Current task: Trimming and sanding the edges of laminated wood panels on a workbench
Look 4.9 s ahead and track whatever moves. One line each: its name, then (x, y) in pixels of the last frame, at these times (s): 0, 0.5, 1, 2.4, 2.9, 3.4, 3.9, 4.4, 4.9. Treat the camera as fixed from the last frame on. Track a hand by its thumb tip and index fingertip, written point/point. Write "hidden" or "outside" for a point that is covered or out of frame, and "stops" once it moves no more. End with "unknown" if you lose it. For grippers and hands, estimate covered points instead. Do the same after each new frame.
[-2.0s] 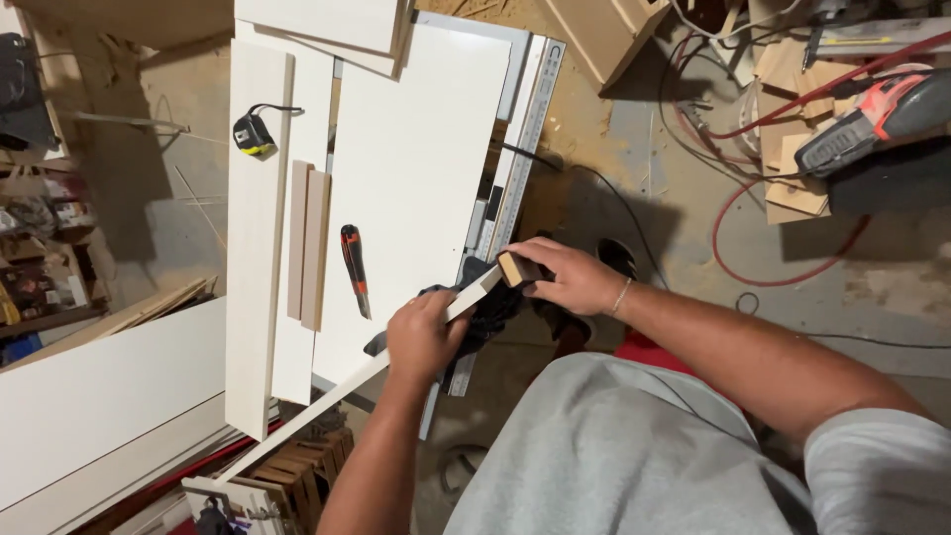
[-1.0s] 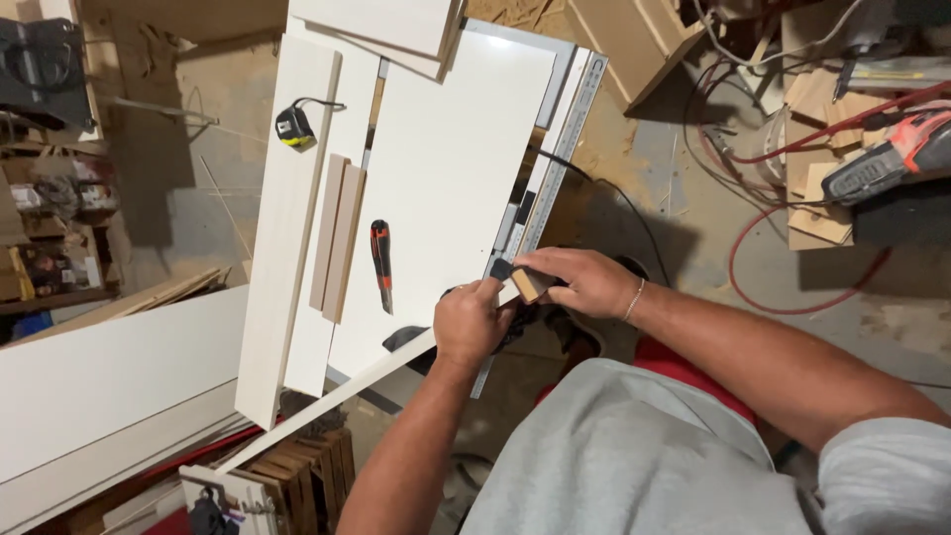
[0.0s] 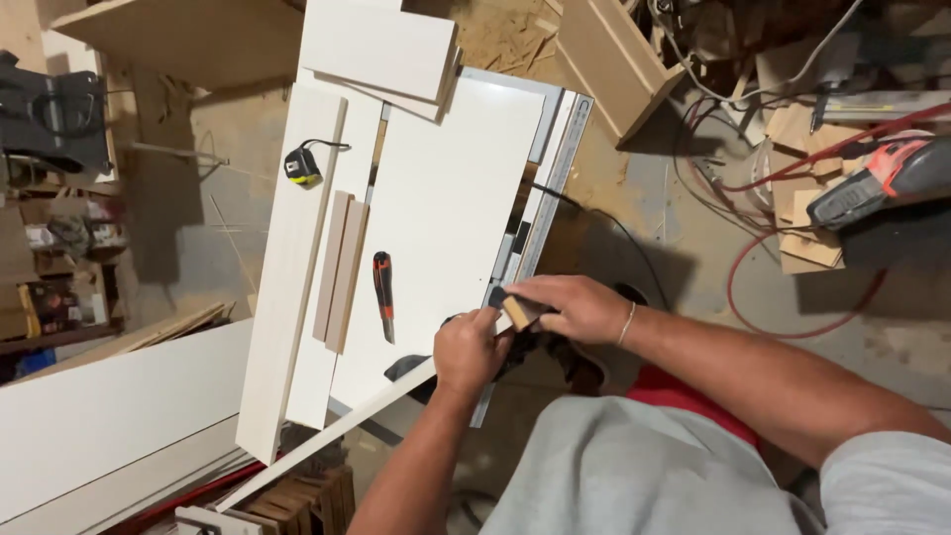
long white laminated panel: (369, 407) (369, 410) (369, 408) (339, 426) (330, 436) (320, 442) stops
sanding block: (523, 311) (530, 310) (529, 306) (586, 294) (533, 309) (542, 313) (530, 302) (529, 290) (525, 292)
left hand: (507, 337)/(495, 320) (506, 341)/(496, 320) (503, 339)/(497, 321) (504, 326)/(512, 314) (459, 360)/(447, 349) (439, 374)/(428, 364) stops
right hand: (531, 321)/(508, 287) (538, 321)/(514, 286) (536, 323)/(515, 284) (587, 315)/(583, 274) (539, 322)/(533, 274) (539, 309)/(547, 274) (528, 301)/(526, 267) (535, 297)/(528, 258) (529, 300)/(526, 259)

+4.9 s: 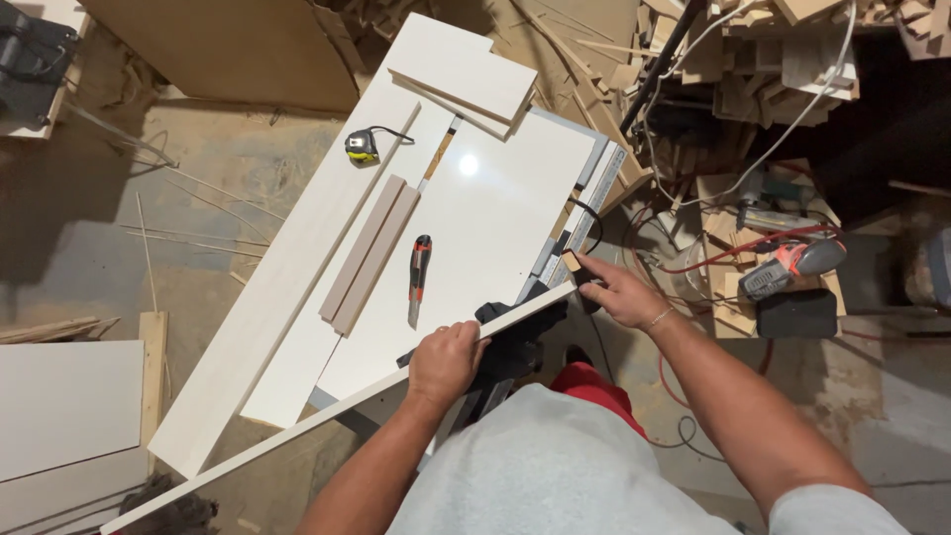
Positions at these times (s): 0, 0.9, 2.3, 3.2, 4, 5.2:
long white laminated panel: (342, 406) (333, 410) (355, 394) (374, 396) (66, 509) (410, 387)
sanding block: (580, 279) (559, 222) (494, 218) (494, 218) (496, 215) (560, 239)
left hand: (486, 343)/(472, 339) (485, 338)/(467, 336) (149, 504)/(143, 504) (326, 438)/(327, 439) outside (388, 419)/(377, 416)
right hand: (582, 287)/(579, 254) (552, 230)/(562, 205) (519, 316)/(501, 300) (465, 330)/(443, 321) (513, 245)/(506, 201) (563, 242)/(550, 237)

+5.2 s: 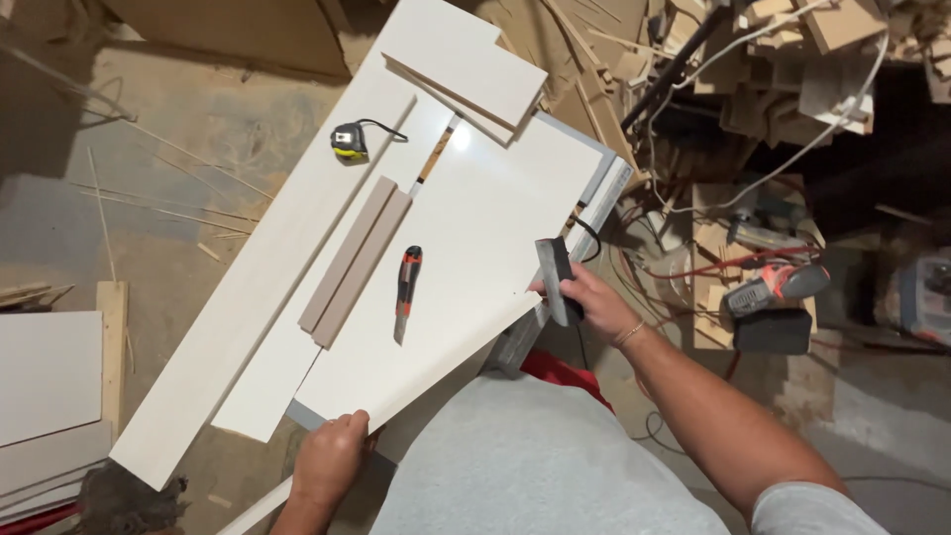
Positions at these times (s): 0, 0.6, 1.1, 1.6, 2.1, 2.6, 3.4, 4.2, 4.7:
long white laminated panel: (389, 407) (379, 416) (390, 414) (406, 406) (412, 400) (403, 403) (318, 459) (288, 366) (204, 361)
sanding block: (557, 281) (577, 284) (577, 289) (579, 302) (578, 300) (583, 280) (467, 240) stops
left hand: (366, 439)/(354, 439) (477, 351)/(465, 352) (513, 341)/(507, 337) (509, 337)/(509, 335) (509, 334)/(510, 334) (512, 335)/(511, 333) (508, 354)/(498, 342) (226, 501)/(207, 498) (215, 357)/(202, 355)
right hand: (560, 281)/(545, 269) (571, 288)/(562, 260) (565, 320)/(557, 280) (566, 327)/(560, 288) (566, 324)/(559, 287) (569, 303)/(570, 268) (540, 320)/(506, 301) (412, 177)/(411, 137) (364, 156)/(362, 121)

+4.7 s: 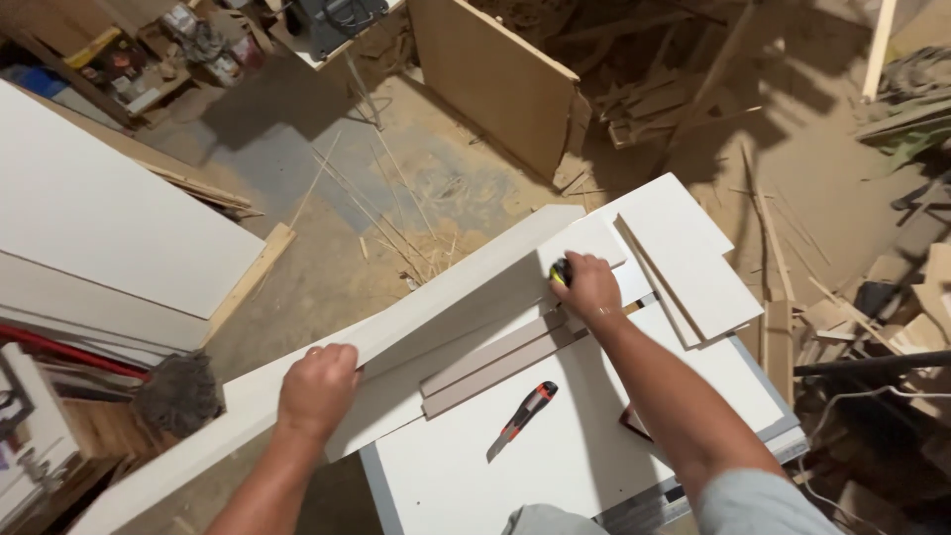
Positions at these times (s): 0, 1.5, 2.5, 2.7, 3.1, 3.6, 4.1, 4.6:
long white laminated panel: (339, 372) (399, 329) stops
yellow and black tape measure: (562, 273) (681, 452) stops
white-topped table saw workbench: (572, 421) (572, 421) (572, 421) (528, 436) (521, 443) (520, 445) (524, 430) (522, 419)
left hand: (348, 374)/(344, 370) (416, 370)/(395, 347) (353, 475)/(371, 503) (345, 476)/(362, 504) (338, 478)/(353, 505) (337, 477)/(332, 502) (349, 487)/(322, 488) (362, 520)/(320, 521)
right hand: (554, 283)/(567, 254) (710, 298)/(731, 295) (749, 402)/(754, 426) (746, 421)/(749, 448) (749, 443)/(753, 467) (737, 448)/(743, 462) (785, 516)/(781, 512) outside

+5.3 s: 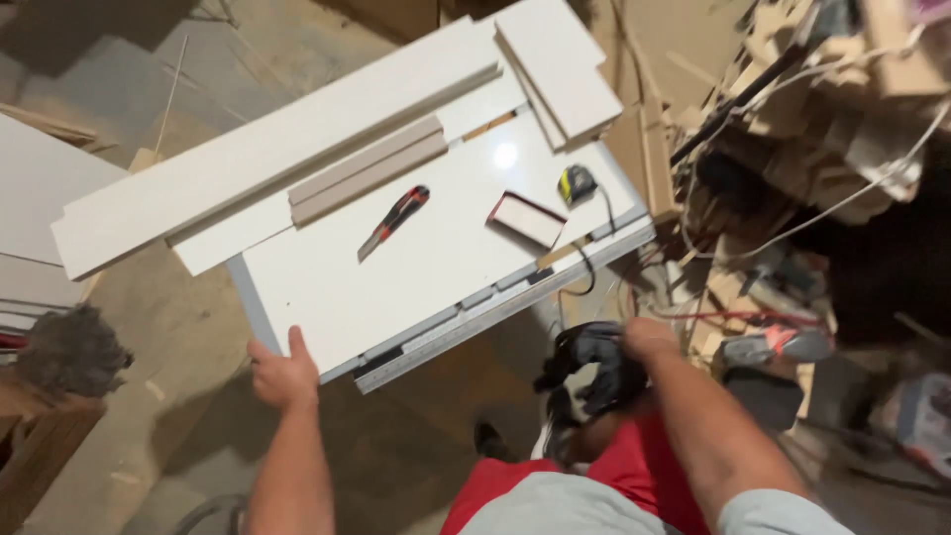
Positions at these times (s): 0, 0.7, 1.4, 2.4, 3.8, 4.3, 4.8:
black cloth: (593, 369) (691, 293) (495, 312) (319, 276) (281, 262) stops
short white laminated panel: (559, 70) (559, 70) (559, 70) (559, 70) (391, 250) (432, 308) (430, 310)
left hand: (296, 329)/(253, 342) (548, 361)/(527, 348) (450, 287)/(447, 278) (339, 301)/(309, 258) (347, 227)/(358, 236) (425, 266)/(409, 276) (435, 349)/(426, 284)
right hand: (623, 331)/(633, 338) (711, 252)/(717, 258) (546, 329)/(544, 314) (540, 114)/(577, 63) (460, 287)/(480, 214) (514, 254)/(530, 196) (532, 246)/(545, 221)

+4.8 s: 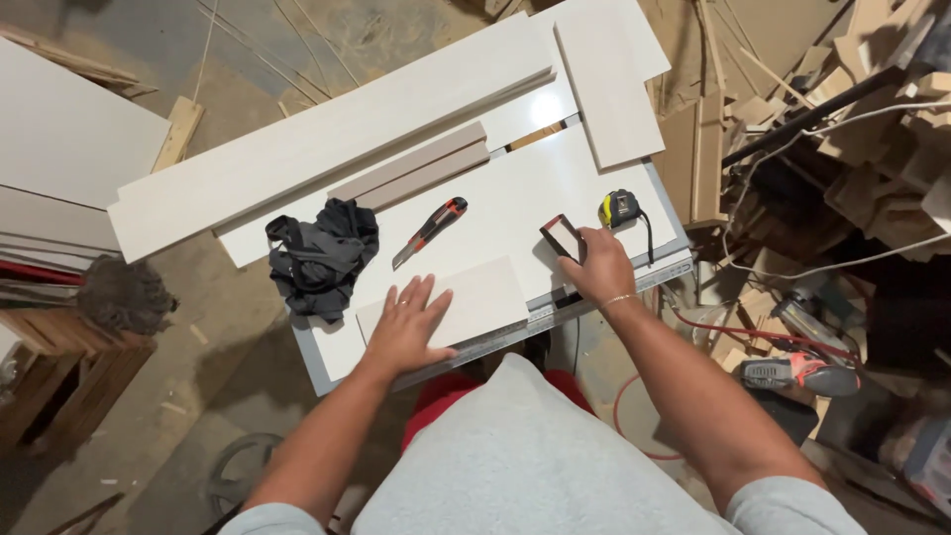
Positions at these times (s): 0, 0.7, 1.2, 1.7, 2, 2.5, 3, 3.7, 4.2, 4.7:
sanding block: (565, 241) (521, 329) (398, 375) (415, 367) (508, 331) (460, 348) (415, 365) (525, 288) (524, 296) (532, 356)
left hand: (455, 361)/(452, 295) (434, 355)/(453, 304) (432, 330)/(450, 298) (432, 327)/(450, 297) (430, 326)/(449, 297) (429, 324)/(449, 295) (427, 323)/(446, 296) (451, 362)/(450, 292) stops
right hand: (561, 263)/(578, 238) (495, 336)/(551, 308) (375, 384)/(405, 356) (395, 368)/(426, 353) (487, 328)/(525, 320) (435, 342)/(473, 335) (395, 371)/(430, 350) (520, 310)/(527, 281) (522, 317)/(528, 300) (529, 384)/(536, 362)

